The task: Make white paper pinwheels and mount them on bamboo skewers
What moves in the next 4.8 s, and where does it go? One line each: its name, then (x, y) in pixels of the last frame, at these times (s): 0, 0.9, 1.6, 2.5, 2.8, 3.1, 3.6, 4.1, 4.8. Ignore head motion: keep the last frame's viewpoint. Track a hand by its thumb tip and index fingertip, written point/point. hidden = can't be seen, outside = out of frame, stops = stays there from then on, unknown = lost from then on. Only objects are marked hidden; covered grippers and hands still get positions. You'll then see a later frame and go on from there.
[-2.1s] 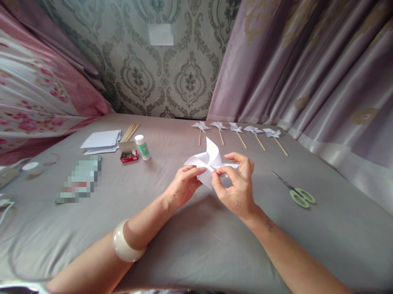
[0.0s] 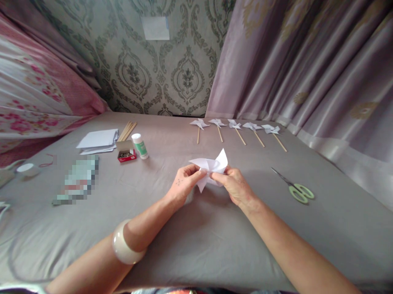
left hand: (210, 172)/(207, 176) (211, 174)/(207, 177) (209, 173)/(204, 178) (192, 164)/(188, 178) (191, 165)/(189, 178) (192, 166)/(190, 180) (194, 164)/(193, 179) (137, 148)/(141, 158) unknown
right hand: (210, 175)/(209, 173) (210, 172)/(209, 169) (210, 176)/(208, 174) (225, 170)/(216, 168) (217, 177)/(208, 176) (214, 177)/(207, 177) (211, 176)/(205, 178) (216, 165)/(218, 167) (221, 162)/(219, 164)

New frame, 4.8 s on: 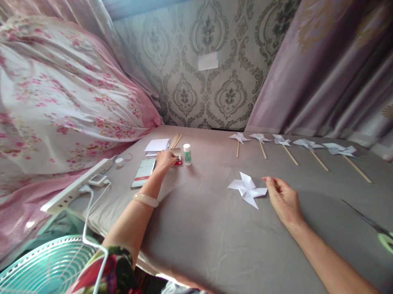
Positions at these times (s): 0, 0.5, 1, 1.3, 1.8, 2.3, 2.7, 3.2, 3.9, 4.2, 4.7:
white paper pinwheel: (247, 190) (247, 190) (247, 190) (247, 190) (247, 190) (247, 190) (247, 190) (248, 186) (246, 181) (247, 174) (253, 174)
small metal thumbtack: hidden hidden hidden (173, 152) (234, 178) (254, 182) (253, 183) (265, 178) (268, 175) (269, 174) (264, 177)
right hand: (268, 179)/(263, 180) (267, 178)/(261, 181) (266, 178)/(261, 181) (266, 178)/(262, 181) (259, 182)/(256, 181) (257, 184)/(254, 183) (256, 185)/(254, 187) (264, 177)/(265, 178) (270, 175)/(268, 175) (270, 175)/(269, 176) (267, 178)/(265, 180)

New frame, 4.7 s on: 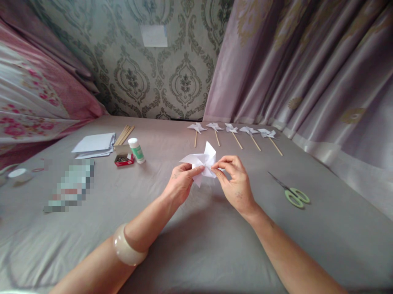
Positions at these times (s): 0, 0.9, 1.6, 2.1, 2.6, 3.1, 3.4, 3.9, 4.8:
left hand: (207, 167)/(203, 168) (210, 168)/(208, 169) (210, 168)/(210, 169) (211, 168)/(210, 170) (211, 169)/(213, 169) (208, 171)/(211, 169) stops

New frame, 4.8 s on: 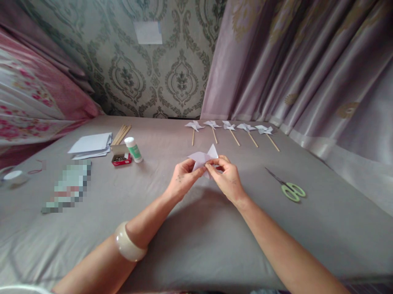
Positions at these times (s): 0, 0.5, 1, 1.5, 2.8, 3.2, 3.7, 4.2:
white paper pinwheel: (205, 160) (208, 161) (207, 168) (208, 173) (209, 173) (208, 172) (206, 169) (207, 174)
left hand: (207, 168)/(205, 168) (208, 168)/(206, 164) (206, 170)/(208, 165) (206, 175)/(210, 168) (207, 175)/(210, 170) (205, 174)/(209, 171) (207, 171)/(207, 168) (193, 162)/(194, 169)
right hand: (206, 165)/(206, 165) (208, 168)/(210, 163) (212, 169)/(212, 167) (214, 170)/(211, 170) (215, 170)/(211, 170) (214, 170)/(210, 172) (210, 169)/(210, 169) (208, 172)/(211, 172)

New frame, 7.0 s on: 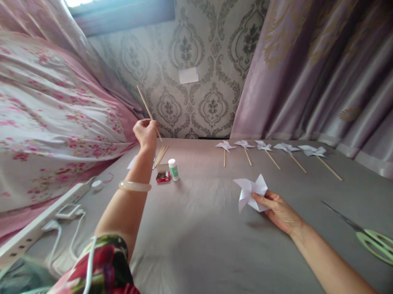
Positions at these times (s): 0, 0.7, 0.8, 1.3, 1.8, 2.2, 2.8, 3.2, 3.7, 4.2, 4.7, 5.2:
white paper pinwheel: (252, 194) (251, 192) (251, 193) (257, 188) (269, 145) (269, 139) (288, 148) (289, 149) (290, 147) (290, 147) (273, 140) (242, 146)
bamboo skewer: hidden (212, 175) (213, 178) (217, 175) (229, 166) (238, 162) (255, 156) (259, 156) (262, 153) (262, 153) (247, 161) (237, 167)
right hand: (252, 194)/(249, 193) (254, 195)/(250, 192) (254, 195)/(250, 192) (259, 191)/(256, 186) (270, 150)/(271, 149) (266, 138)/(263, 147) (282, 140)/(275, 152) (283, 140)/(277, 154) (284, 138)/(278, 151) (284, 137)/(277, 153) (273, 139)/(267, 142) (243, 148)/(241, 148)

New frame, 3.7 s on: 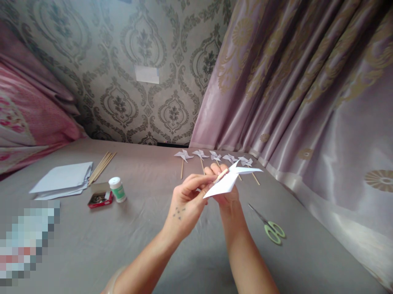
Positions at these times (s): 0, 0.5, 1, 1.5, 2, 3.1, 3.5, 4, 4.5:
white paper pinwheel: (230, 178) (230, 178) (220, 170) (196, 169) (192, 172) (192, 175) (192, 176) (195, 177) (195, 180)
bamboo skewer: (209, 186) (210, 186) (198, 189) (191, 191) (189, 194) (188, 198) (188, 198) (191, 197) (190, 223)
left hand: (219, 188)/(221, 181) (219, 188)/(221, 180) (212, 185)/(212, 178) (196, 186)/(196, 174) (193, 179)/(193, 171) (195, 180)/(194, 183) (195, 183)/(193, 186) (196, 186)/(194, 187) (197, 186)/(195, 186)
right hand: (226, 172)/(223, 178) (226, 172)/(222, 179) (219, 171)/(215, 170) (196, 172)/(196, 170) (191, 174)/(190, 171) (193, 178)/(192, 175) (194, 179)/(193, 176) (195, 182)/(196, 180) (193, 180)/(191, 181)

